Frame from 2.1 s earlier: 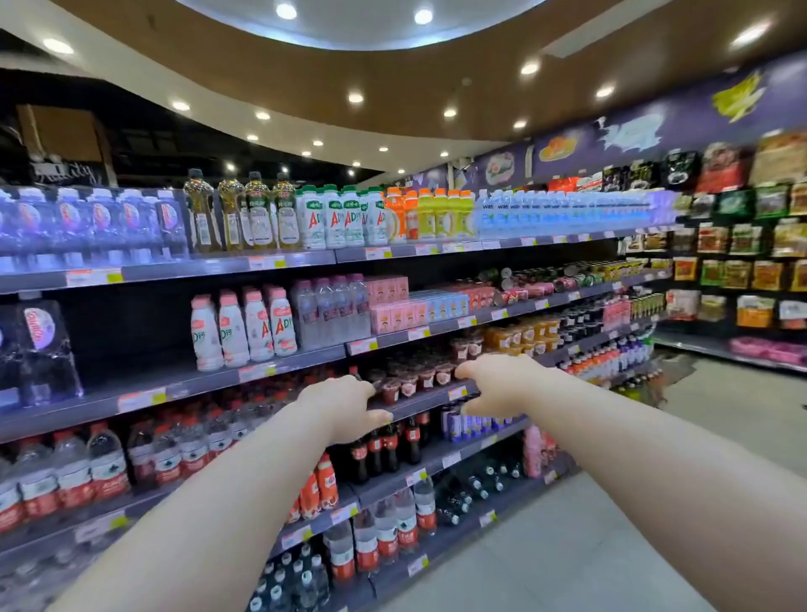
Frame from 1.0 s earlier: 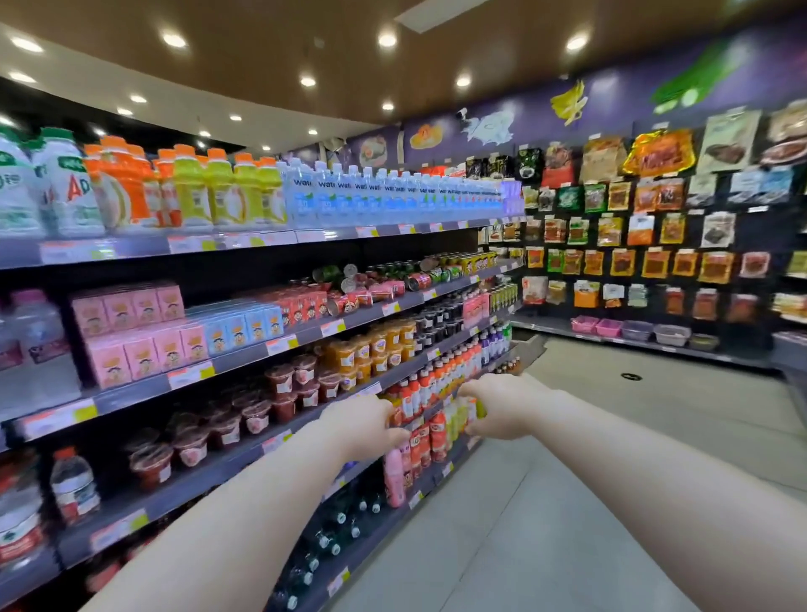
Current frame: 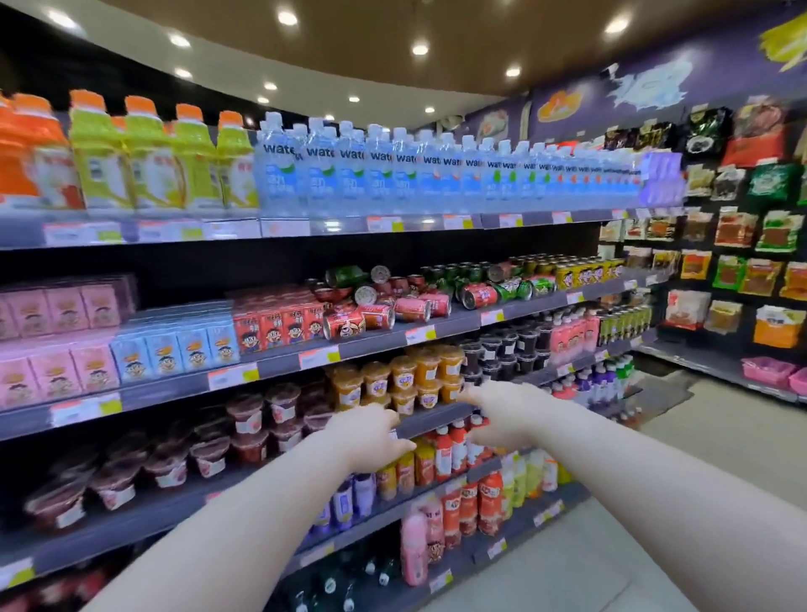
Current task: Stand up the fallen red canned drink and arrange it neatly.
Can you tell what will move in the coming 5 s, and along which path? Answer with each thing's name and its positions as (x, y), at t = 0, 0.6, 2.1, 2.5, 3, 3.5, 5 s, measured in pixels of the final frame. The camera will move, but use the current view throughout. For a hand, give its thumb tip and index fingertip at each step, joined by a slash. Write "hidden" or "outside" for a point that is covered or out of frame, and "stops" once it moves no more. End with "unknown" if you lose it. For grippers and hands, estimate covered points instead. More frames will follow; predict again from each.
red milk can: (377, 317) (377, 317) hidden (375, 309) (377, 305) (367, 311) (356, 323)
red milk can: hidden hidden hidden (361, 299) (361, 299) hidden (341, 294)
left hand: (416, 439)/(398, 416) (381, 353)/(368, 346) (356, 310)/(326, 299) (363, 314)/(347, 293) (362, 313)/(348, 291) (370, 315)/(349, 290) (370, 304)/(352, 295)
right hand: (462, 429)/(450, 388) (439, 352)/(429, 331) (352, 319)/(340, 300) (380, 320)/(371, 303) (377, 305)/(371, 289) (367, 300)/(358, 294) (341, 301)/(324, 286)

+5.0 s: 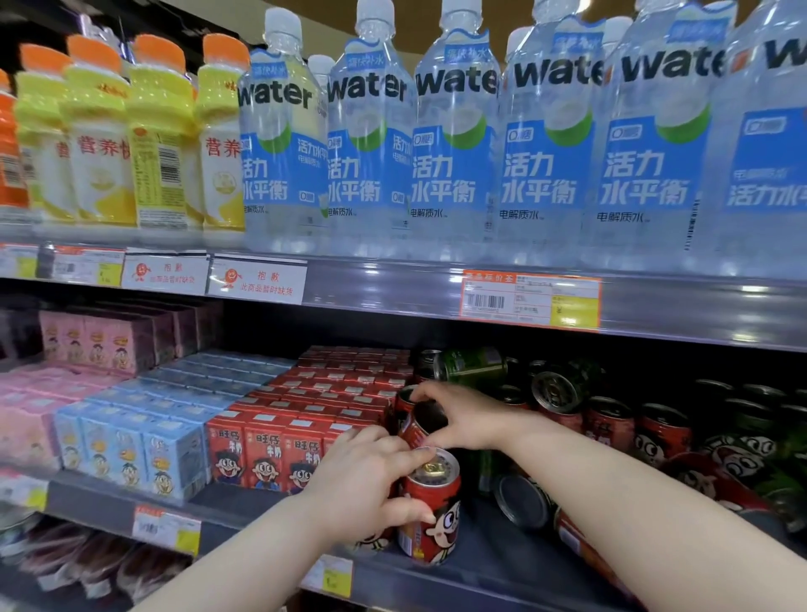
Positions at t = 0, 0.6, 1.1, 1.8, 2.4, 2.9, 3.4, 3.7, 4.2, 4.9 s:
red milk can: (371, 515) (369, 517) (367, 516) (369, 517) (368, 516) (364, 479) stops
red milk can: (425, 425) (416, 430) (409, 435) stops
green milk can: (482, 464) (488, 450) (468, 467) (466, 445) stops
red milk can: (527, 492) (527, 492) (527, 492) (524, 496) (520, 479) (527, 480) (526, 454) stops
red milk can: (590, 551) (590, 551) (590, 551) (590, 551) (590, 551) (620, 565) (595, 537) (580, 539) (511, 528) (500, 527)
red milk can: (725, 557) (725, 557) (725, 557) (725, 557) (725, 557) (725, 557) (725, 557) (725, 557) (725, 557) (662, 547)
left hand: (435, 515)/(439, 441) (474, 484)/(442, 416) (469, 485)/(440, 419) (471, 485)/(441, 421) (470, 488)/(440, 420) (531, 512)/(524, 427) (522, 516)/(523, 431) (511, 528)/(523, 430) (545, 499)/(531, 439) (567, 520)/(542, 435)
right hand: (417, 443)/(404, 393) (474, 441)/(487, 401) (461, 463)/(459, 413) (496, 474)/(523, 415) (520, 487)/(521, 432) (600, 587)/(605, 482) (547, 533)/(562, 453) (550, 530)/(568, 465) (536, 545)/(535, 454) (622, 562)/(631, 466)

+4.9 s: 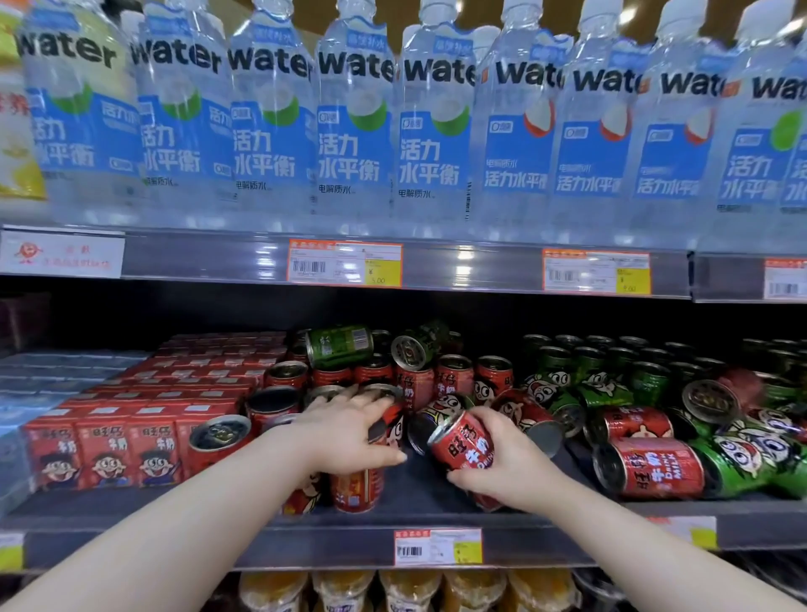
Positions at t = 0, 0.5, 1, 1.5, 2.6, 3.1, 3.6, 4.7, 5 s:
red milk can: (469, 457) (416, 459) stops
green milk can: (435, 419) (435, 419) (442, 405) (442, 408) (451, 433) (446, 426) stops
red milk can: (527, 420) (527, 420) (527, 420) (527, 420) (520, 420) (502, 423) (492, 426) stops
green milk can: (419, 346) (419, 346) (419, 346) (419, 346) (419, 346) (419, 346) (419, 346) (538, 367) (540, 421)
left hand: (405, 452)/(393, 389) (420, 434)/(393, 398) (422, 424)/(403, 387) (424, 421)/(401, 386) (471, 423)/(453, 386) (472, 424)/(454, 385) (440, 391)/(416, 377) (429, 403)/(400, 378) (428, 402)/(414, 381)
right hand: (445, 476)/(459, 403) (399, 479)/(404, 420) (428, 405)/(445, 397) (442, 417)/(463, 403) (494, 422)/(510, 391) (484, 428)/(491, 390) (457, 373)/(458, 343) (528, 359)/(523, 336) (536, 420)/(524, 390)

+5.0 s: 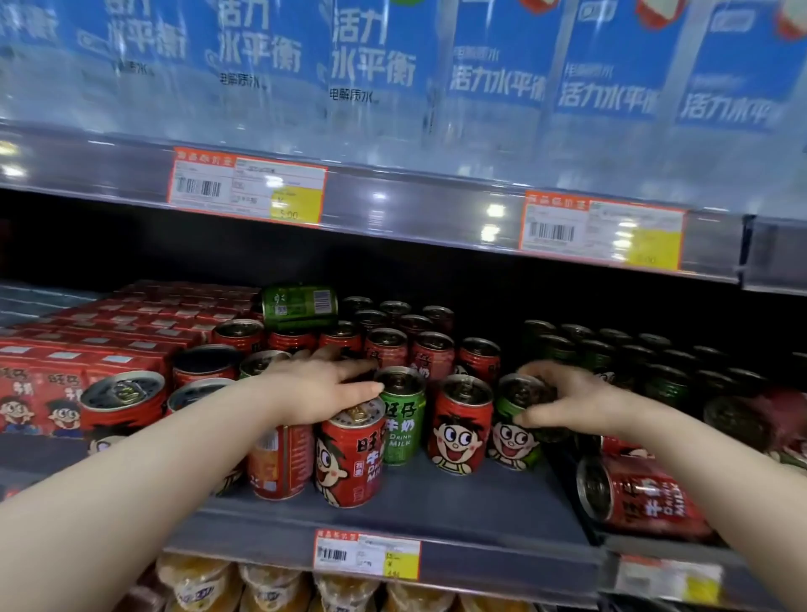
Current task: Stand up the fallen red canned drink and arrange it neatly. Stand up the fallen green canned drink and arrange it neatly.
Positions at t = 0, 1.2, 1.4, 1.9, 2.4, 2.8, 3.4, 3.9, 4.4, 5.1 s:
green milk can: (518, 421) hidden hidden (520, 401) stops
green milk can: (299, 305) (290, 307) (294, 290) (459, 350) (529, 467) (548, 488) (564, 492) (551, 488) stops
red milk can: (646, 496) (646, 496) (646, 496) (646, 496) (646, 496) (622, 485) (579, 459) (565, 478) (580, 490) (580, 490)
green milk can: (551, 402) (551, 402) (551, 402) (551, 402) (551, 402) (551, 402) (551, 402) (551, 402) (574, 403) (623, 424)
left hand: (382, 384)/(377, 357) (288, 375)/(277, 356) (288, 377)/(278, 358) (408, 401)/(390, 360) (498, 425)/(490, 378) (580, 439)/(542, 383) (584, 480)/(552, 391) (592, 497)/(563, 390) (617, 477)/(559, 386) (612, 470)/(558, 386)
right hand: (511, 421)/(506, 382) (283, 338)/(283, 275) (281, 310)/(316, 252) (444, 348)/(488, 298) (509, 475)/(538, 407) (614, 497)/(590, 410) (605, 481)/(592, 404) (588, 490)/(561, 423) (563, 423)/(546, 370) (551, 370)/(542, 369)

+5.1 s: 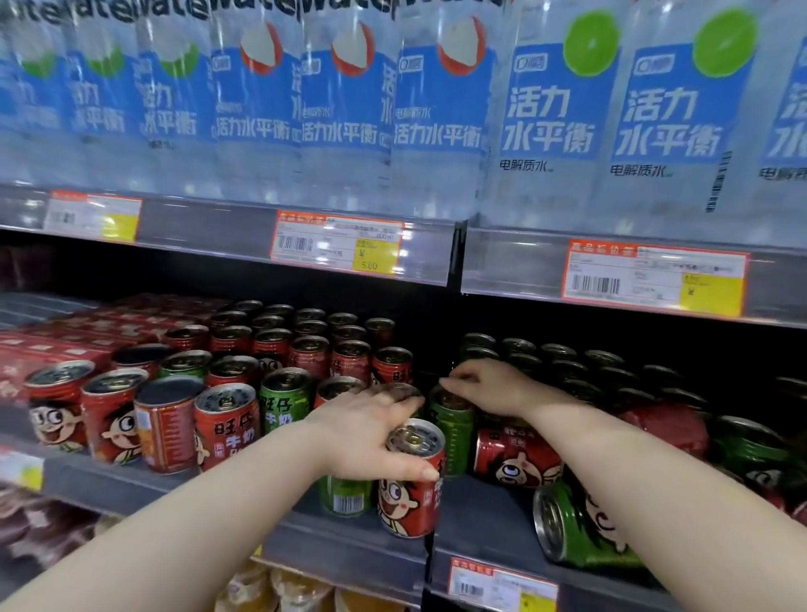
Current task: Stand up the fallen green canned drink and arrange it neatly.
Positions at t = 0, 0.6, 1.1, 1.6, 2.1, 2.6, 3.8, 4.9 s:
green milk can: (451, 427) (451, 405) stops
red milk can: (517, 457) (512, 453) (505, 444) (475, 483) (483, 484) stops
green milk can: (517, 401) (517, 401) (517, 401) (517, 401) (507, 412) (489, 409) (501, 400) (501, 400)
pinkish-red milk can: (662, 429) (662, 429) (662, 429) (662, 429) (662, 429) (662, 429) (629, 413) (541, 478)
left hand: (436, 470)/(427, 392) (475, 445)/(457, 374) (478, 454)/(464, 391) (485, 462)/(476, 392) (485, 447)/(484, 418) (485, 447)/(487, 417) (529, 456)/(501, 400) (564, 477)/(557, 413)
right hand: (439, 378)/(445, 378) (473, 453)/(477, 400) (492, 467)/(490, 402) (474, 492)/(482, 418) (488, 404)/(480, 381) (484, 418)/(474, 386) (588, 421)/(590, 359) (562, 569)/(544, 459)

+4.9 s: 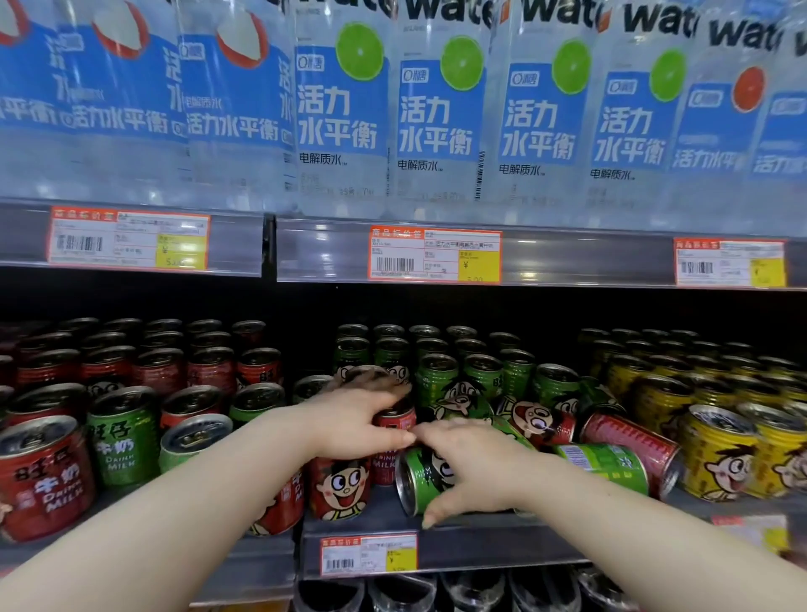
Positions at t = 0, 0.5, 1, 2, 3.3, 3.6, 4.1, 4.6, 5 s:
pinkish-red milk can: (392, 444) (404, 424) stops
green milk can: (441, 480) (451, 458) (442, 466) (433, 484) stops
green milk can: (517, 448) (517, 448) (524, 465) (517, 464) (493, 460) stops
green milk can: (462, 403) (462, 403) (462, 403) (518, 403) (485, 384) (467, 391) stops
left hand: (415, 438)/(412, 384) (412, 426)/(414, 391) (481, 451)/(457, 391) (513, 486)/(490, 395) (478, 461)/(481, 403) (500, 429)/(477, 380) (528, 420)/(483, 393) (526, 421)/(485, 381) (526, 421)/(484, 384)
right hand: (418, 518)/(404, 427) (443, 452)/(443, 397) (497, 461)/(475, 403) (495, 396)/(482, 390) (460, 402)/(443, 362) (495, 369)/(490, 362) (537, 437)/(552, 402) (523, 436)/(542, 392) (515, 412)/(506, 370)

